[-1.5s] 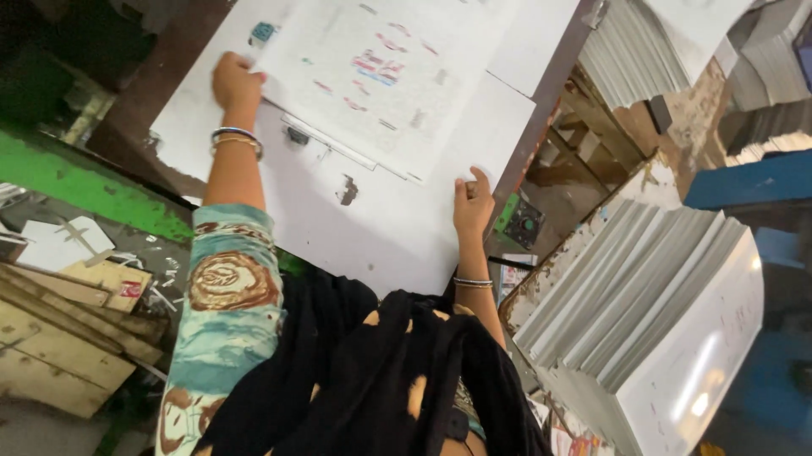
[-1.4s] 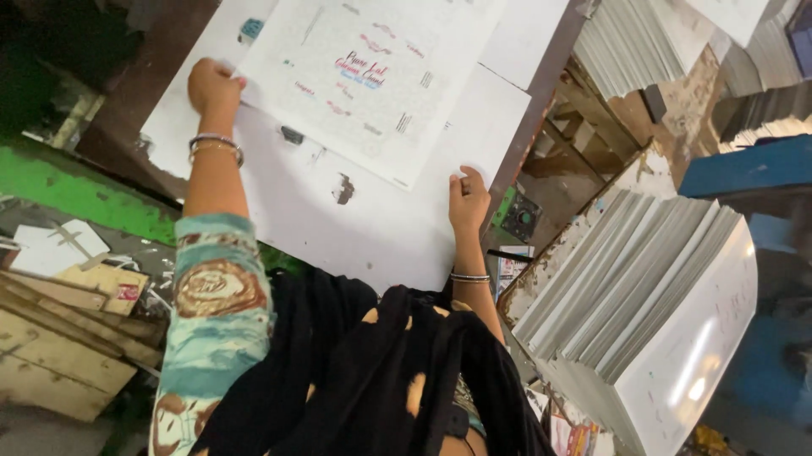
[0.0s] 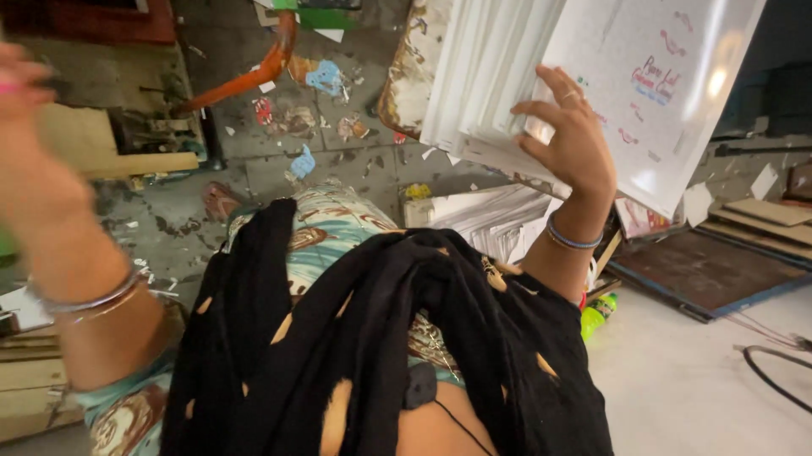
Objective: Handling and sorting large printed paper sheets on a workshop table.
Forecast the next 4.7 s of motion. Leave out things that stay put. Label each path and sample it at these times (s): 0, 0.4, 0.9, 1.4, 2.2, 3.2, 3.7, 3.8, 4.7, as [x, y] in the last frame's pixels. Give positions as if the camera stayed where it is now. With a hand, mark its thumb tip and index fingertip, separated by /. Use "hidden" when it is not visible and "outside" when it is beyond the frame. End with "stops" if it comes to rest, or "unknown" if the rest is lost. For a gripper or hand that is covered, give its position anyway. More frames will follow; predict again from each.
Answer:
glossy printed paper sheet: [653, 70] [663, 87] [690, 71] [637, 3] outside outside hidden hidden hidden
glossy printed paper sheet: hidden hidden hidden [668, 2] [668, 2] [668, 2] [668, 2] [668, 2] [673, 67]
left hand: [51, 82]/[56, 56] [371, 111]/[373, 101] [591, 116]/[581, 112] [438, 50]/[441, 27] outside outside unknown
right hand: [519, 139]/[518, 110] [536, 149]/[535, 121] [588, 167]/[641, 109] [544, 185]/[581, 178] [288, 10]/outside [416, 50]/[415, 34] [550, 139]/[565, 103] [542, 135]/[541, 107] [556, 125]/[553, 90]

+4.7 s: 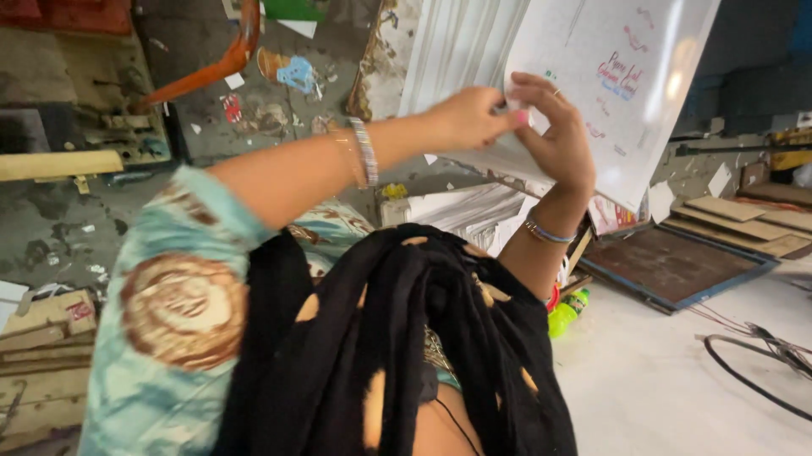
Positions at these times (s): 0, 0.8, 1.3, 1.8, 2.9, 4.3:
glossy printed paper sheet: [615, 76] outside outside outside hidden hidden
glossy printed paper sheet: hidden [627, 38] [627, 38] [627, 38] [627, 38] [606, 37]
left hand: [528, 120]/[502, 130] outside outside outside outside [493, 112]/[498, 89]
right hand: [516, 128]/[512, 94] [477, 166]/[496, 162] outside outside [501, 126]/[510, 84] [566, 162]/[616, 117]

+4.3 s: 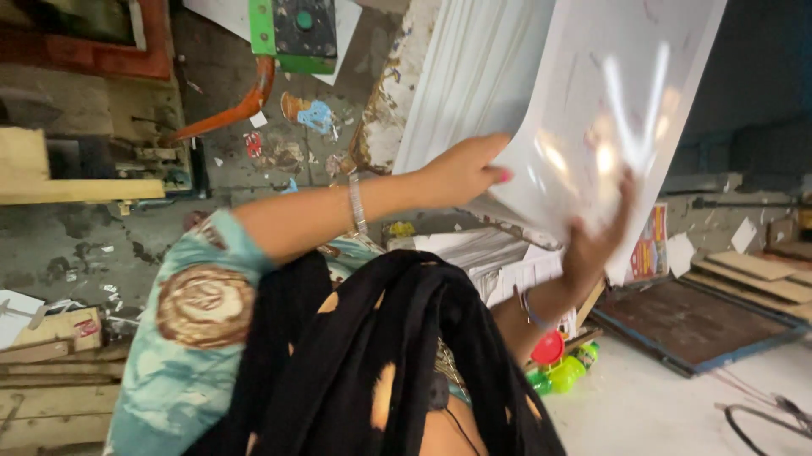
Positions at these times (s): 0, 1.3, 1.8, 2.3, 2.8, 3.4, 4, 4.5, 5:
glossy printed paper sheet: [609, 108] outside outside outside hidden hidden hidden hidden hidden
glossy printed paper sheet: hidden [641, 87] [641, 87] [641, 87] [641, 87] [653, 150] [633, 128] [597, 80] outside
left hand: [505, 167]/[510, 147] outside outside unknown
right hand: [571, 216]/[618, 178] [274, 12]/outside [290, 46]/[290, 26] [559, 145]/[568, 129] [547, 176]/[545, 152] [543, 179]/[545, 153] [657, 242]/[696, 238] [522, 220]/[548, 212] [340, 37]/outside

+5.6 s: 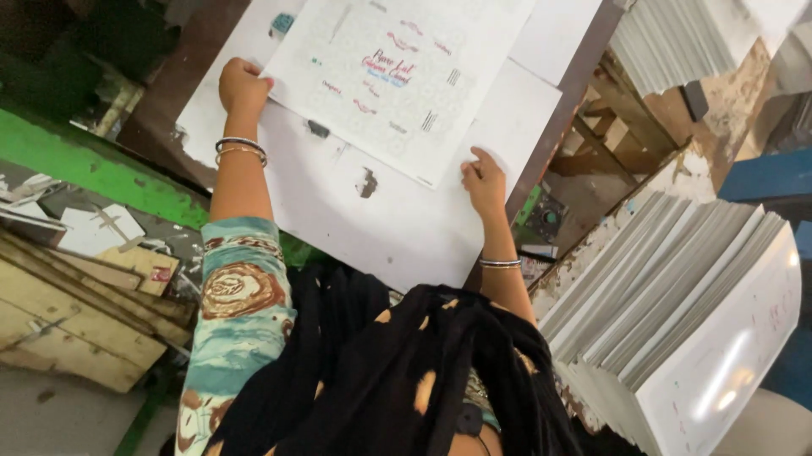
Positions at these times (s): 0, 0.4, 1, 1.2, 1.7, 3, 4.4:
glossy printed paper sheet: [406, 57] [376, 53] hidden hidden hidden hidden hidden
glossy printed paper sheet: [730, 355] [730, 355] [730, 355] [730, 355] [762, 427] [725, 290] [340, 42]
left hand: [270, 81]/[255, 72] [225, 63]/[209, 49] [375, 165]/[377, 158] [417, 201]/[422, 203] [572, 345]/[583, 337] [633, 236]/[654, 213] [282, 64]/[270, 53]
right hand: [465, 168]/[475, 151] [501, 219]/[506, 204] [623, 379]/[644, 357] [632, 374]/[639, 356] [632, 387]/[642, 370] [561, 332]/[589, 336] [560, 282]/[565, 274]

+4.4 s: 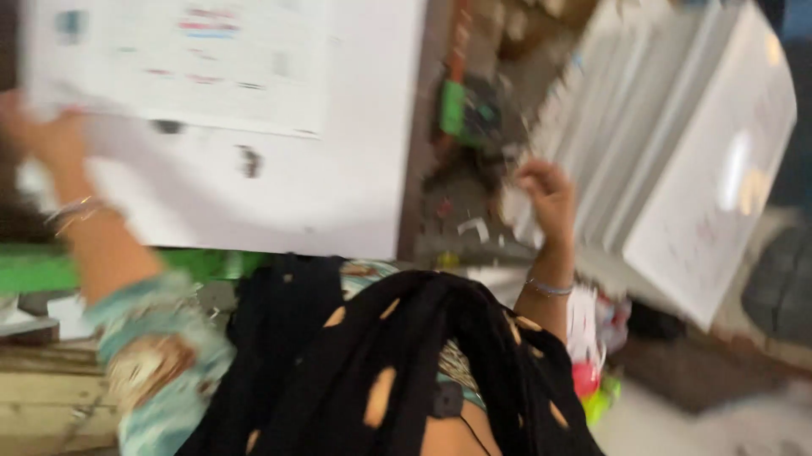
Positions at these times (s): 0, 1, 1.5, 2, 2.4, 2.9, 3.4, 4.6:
glossy printed paper sheet: [713, 171] [717, 241] [723, 242] [703, 229] [681, 196] outside [241, 1] hidden
left hand: [165, 88]/[147, 82] [516, 232]/[524, 219] [582, 255]/[583, 242] [577, 228]/[587, 216] [589, 196]/[605, 165] [157, 35]/[154, 48] [132, 111]/[114, 111] [220, 154]/[212, 139]
right hand: [522, 178]/[524, 169] [606, 265]/[610, 242] [607, 271]/[612, 246] [697, 336]/[734, 346] [560, 257]/[585, 247] [407, 105]/[437, 67] [369, 115]/[372, 97] [584, 249]/[583, 230]

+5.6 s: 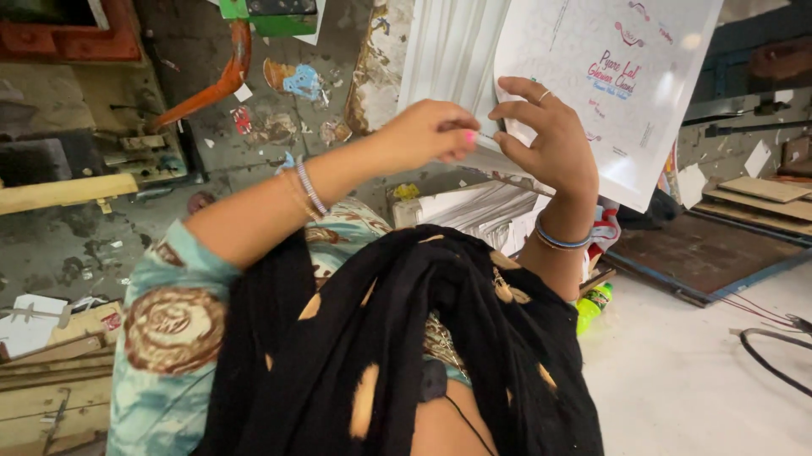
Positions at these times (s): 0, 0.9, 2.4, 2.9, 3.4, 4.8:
glossy printed paper sheet: [609, 76] [593, 61] outside outside hidden hidden
glossy printed paper sheet: hidden hidden [668, 49] [668, 49] [668, 49] [567, 31]
left hand: [471, 135]/[475, 127] [453, 94]/[453, 82] outside unknown
right hand: [499, 136]/[497, 115] [623, 216]/[659, 212] [289, 47]/[287, 24] [601, 98]/[619, 78] [517, 139]/[512, 114] [546, 196]/[577, 189]

